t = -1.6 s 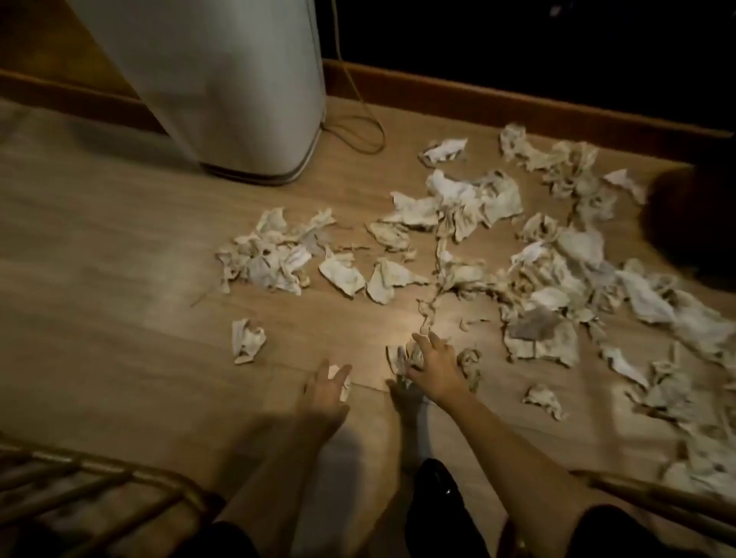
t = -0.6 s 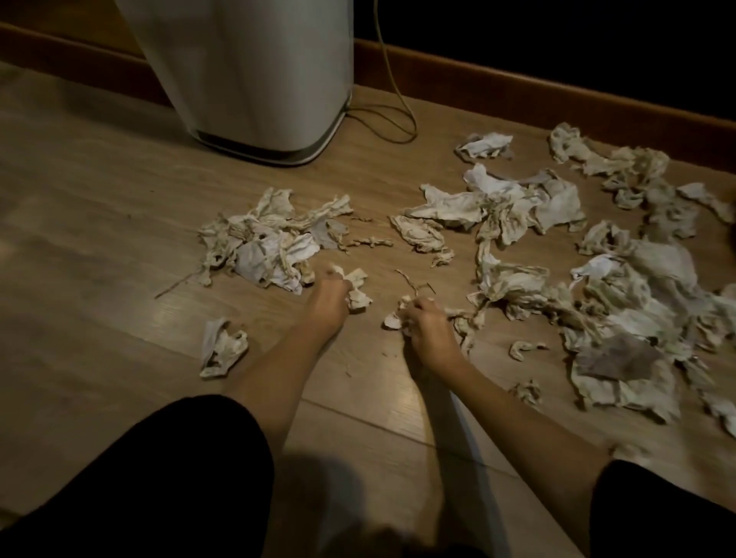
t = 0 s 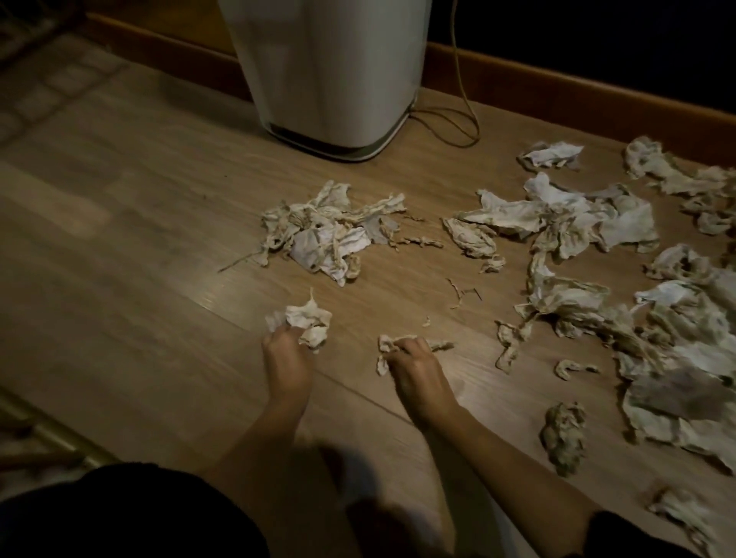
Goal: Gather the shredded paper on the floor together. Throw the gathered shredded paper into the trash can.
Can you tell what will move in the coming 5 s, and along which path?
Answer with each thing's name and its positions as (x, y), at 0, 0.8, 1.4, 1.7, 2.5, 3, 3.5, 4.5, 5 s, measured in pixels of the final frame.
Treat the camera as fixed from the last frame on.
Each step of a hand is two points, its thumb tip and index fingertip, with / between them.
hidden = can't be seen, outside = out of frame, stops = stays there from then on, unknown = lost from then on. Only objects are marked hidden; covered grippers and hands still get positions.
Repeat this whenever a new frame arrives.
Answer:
large bunch of shredded paper: (328, 234) (354, 245) (323, 224) (324, 220) (389, 271) (514, 222) (491, 230) (631, 291) (660, 282)
left hand: (297, 346)/(302, 330) (357, 278)/(363, 271) (321, 244)/(318, 225) (324, 248)/(318, 221) (370, 288)/(379, 259) (498, 234)/(506, 176) (477, 252)/(484, 234) (623, 280)/(625, 275) (638, 269)/(644, 260)
right hand: (392, 362)/(382, 355) (436, 291)/(426, 286) (407, 272)/(394, 254) (402, 223)/(394, 211) (429, 309)/(416, 276) (602, 220)/(591, 195) (543, 240)/(540, 213) (699, 334)/(696, 305) (695, 337)/(704, 307)

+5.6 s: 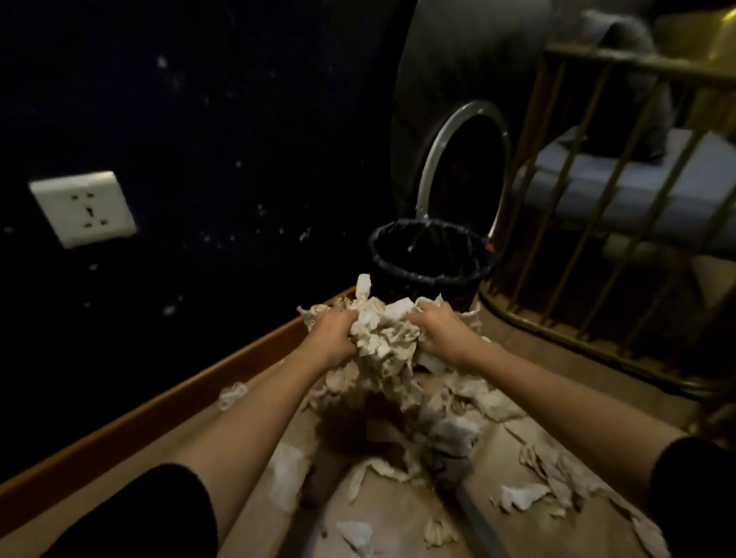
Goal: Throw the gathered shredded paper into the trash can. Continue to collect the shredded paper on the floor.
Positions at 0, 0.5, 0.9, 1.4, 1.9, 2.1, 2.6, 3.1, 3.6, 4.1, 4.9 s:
large bunch of shredded paper: (383, 337) (431, 213) (422, 252) hidden hidden hidden hidden hidden hidden hidden hidden
bunch of shredded paper: (535, 449) (535, 449) (535, 449) (535, 449) (535, 449) (535, 449) (535, 449) (535, 449) (535, 449) (535, 449) (479, 397)
gold and silver wrapper: (402, 407) (402, 407) (402, 407) (402, 407) (402, 407) (402, 407) (402, 407) (402, 407) (402, 407) (402, 407) (487, 367)
left hand: (352, 342)/(354, 331) (435, 235)/(420, 207) (423, 247)/(408, 220) (440, 426)/(440, 417) (448, 552)/(457, 551) outside outside outside outside (304, 490)/(293, 449) (431, 406)/(433, 404)
right hand: (425, 337)/(415, 335) (446, 238)/(444, 223) (446, 250)/(433, 244) (488, 437)/(479, 420) outside outside outside outside outside/(328, 543) (375, 456)/(368, 438) (471, 393)/(467, 381)

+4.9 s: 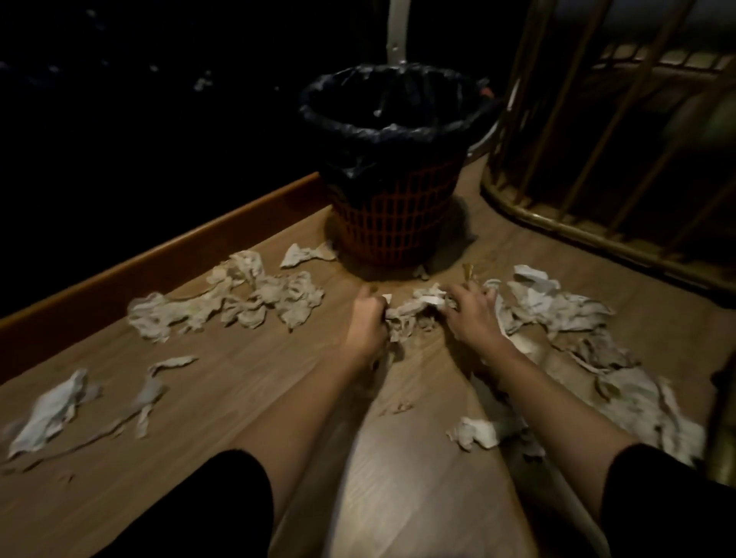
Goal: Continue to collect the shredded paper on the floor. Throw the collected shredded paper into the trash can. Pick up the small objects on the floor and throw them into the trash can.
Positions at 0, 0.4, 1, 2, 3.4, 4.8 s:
bunch of shredded paper: (423, 308) (459, 324) (536, 367) (473, 379) (367, 137) hidden
gold and silver wrapper: (469, 275) (519, 285) (577, 278) (616, 321) hidden (503, 301)
left hand: (379, 322)/(382, 320) (431, 324)/(435, 321) (535, 404)/(575, 374) (436, 366)/(435, 359) (436, 279)/(457, 257) (386, 443)/(394, 442)
right hand: (443, 307)/(440, 292) (480, 331)/(475, 317) (545, 324)/(532, 312) (521, 368)/(498, 344) (574, 286)/(562, 274) (490, 330)/(492, 326)

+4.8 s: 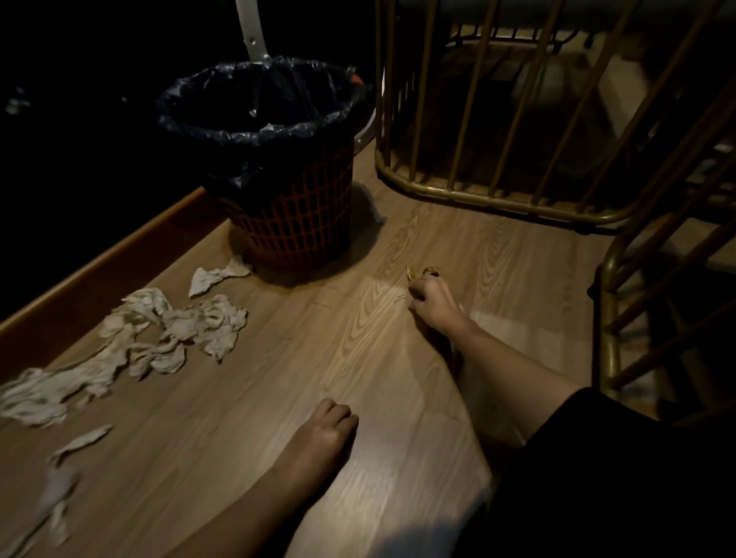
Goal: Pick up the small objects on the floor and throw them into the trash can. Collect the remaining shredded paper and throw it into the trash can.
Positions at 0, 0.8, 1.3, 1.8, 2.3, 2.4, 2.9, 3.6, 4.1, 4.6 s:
gold and silver wrapper: (420, 274) (379, 340) hidden hidden hidden hidden hidden hidden hidden hidden
bunch of crumpled shredded paper: (144, 343) (144, 343) (144, 343) (146, 331) (152, 337) (133, 328) (68, 409) (85, 411) outside outside
left hand: (348, 442)/(354, 438) (308, 296)/(321, 289) (209, 95)/(210, 67) (186, 325)/(156, 290) (143, 327)/(154, 326) (104, 329)/(117, 323) (45, 455)/(61, 421) (48, 445)/(71, 430) outside outside
right hand: (415, 303)/(416, 299) (383, 342)/(379, 336) (242, 98)/(243, 101) (182, 250)/(176, 236) (230, 295)/(223, 296) (215, 294)/(213, 292) (183, 385)/(171, 381) (200, 328)/(192, 317) (53, 449)/(42, 442) (40, 525)/(16, 526)

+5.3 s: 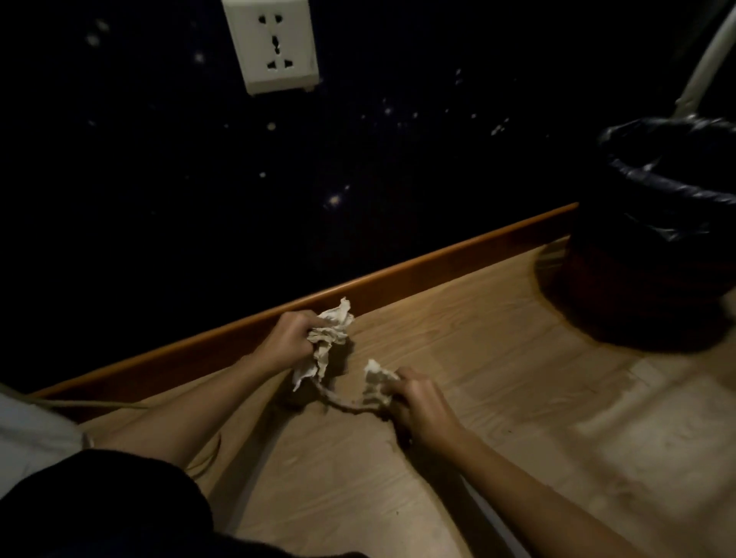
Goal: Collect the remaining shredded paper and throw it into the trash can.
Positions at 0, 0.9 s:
bunch of crumpled shredded paper: (328, 343) outside
left hand: (314, 342)/(336, 323) (735, 146)/outside
right hand: (386, 395)/(376, 385) outside

